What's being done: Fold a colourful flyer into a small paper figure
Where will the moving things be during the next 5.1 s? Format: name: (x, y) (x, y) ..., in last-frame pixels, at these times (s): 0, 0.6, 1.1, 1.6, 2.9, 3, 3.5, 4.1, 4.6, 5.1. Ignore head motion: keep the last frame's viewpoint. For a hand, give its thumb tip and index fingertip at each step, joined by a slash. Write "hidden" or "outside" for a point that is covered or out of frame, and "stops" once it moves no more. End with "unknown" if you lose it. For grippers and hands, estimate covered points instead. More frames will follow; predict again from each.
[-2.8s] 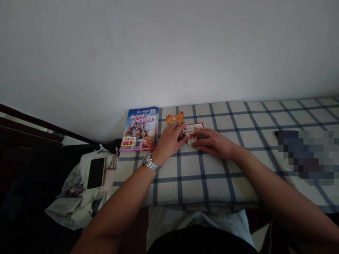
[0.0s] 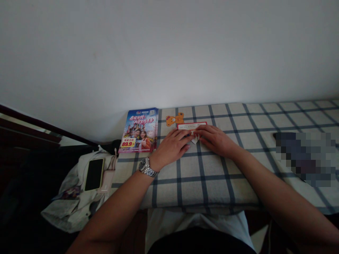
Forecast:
left hand: (189, 146)/(197, 138) (187, 144)/(196, 137) (189, 146)/(195, 138) (188, 148)/(195, 139) (186, 151)/(197, 147) (186, 151)/(196, 148) (185, 151)/(196, 146) (185, 150)/(195, 146) (186, 150)/(195, 145) (187, 149)/(193, 143)

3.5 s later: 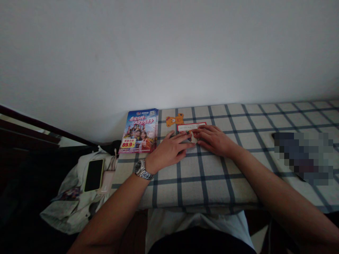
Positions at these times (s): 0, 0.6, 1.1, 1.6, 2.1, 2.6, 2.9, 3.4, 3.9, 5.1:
left hand: (185, 151)/(196, 146) (185, 150)/(195, 146) (186, 150)/(195, 145) (187, 149)/(193, 143) (187, 148)/(193, 144) (187, 148)/(193, 145) (187, 146)/(193, 144) (182, 141)/(189, 139) (180, 139)/(186, 136) (181, 139)/(182, 134)

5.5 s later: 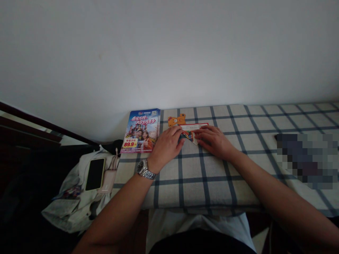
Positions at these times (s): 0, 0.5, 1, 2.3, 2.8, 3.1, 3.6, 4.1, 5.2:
left hand: (184, 140)/(185, 132) (191, 151)/(196, 142) (189, 145)/(190, 140) (191, 148)/(197, 137) (192, 148)/(197, 136) (192, 148)/(197, 136) (192, 148)/(197, 136) (192, 148)/(196, 135) (189, 142)/(191, 133)
right hand: (199, 142)/(195, 139) (200, 139)/(194, 137) (200, 141)/(194, 137) (200, 138)/(194, 129) (198, 138)/(193, 128) (198, 137)/(193, 127) (201, 133)/(195, 124) (198, 136)/(197, 123) (201, 134)/(198, 129)

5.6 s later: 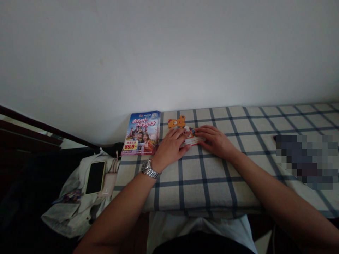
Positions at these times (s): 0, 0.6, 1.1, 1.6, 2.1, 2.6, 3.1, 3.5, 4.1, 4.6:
left hand: (190, 146)/(192, 134) (190, 149)/(193, 137) (191, 147)/(194, 139) (192, 149)/(195, 140) (187, 148)/(188, 146) (186, 143)/(191, 138) (190, 142)/(192, 139) (189, 141)/(191, 138) (190, 141)/(192, 139) (191, 146)/(195, 139)

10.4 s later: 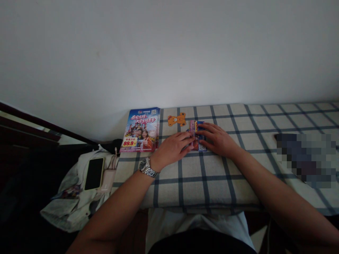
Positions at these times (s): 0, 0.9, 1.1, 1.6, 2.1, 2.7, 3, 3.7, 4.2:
right hand: (201, 141)/(196, 134) (202, 139)/(196, 134) (202, 138)/(196, 133) (201, 135)/(199, 133) (199, 132)/(198, 131) (198, 127)/(198, 128) (197, 124)/(198, 125) (197, 121)/(197, 121) (198, 127)/(199, 127)

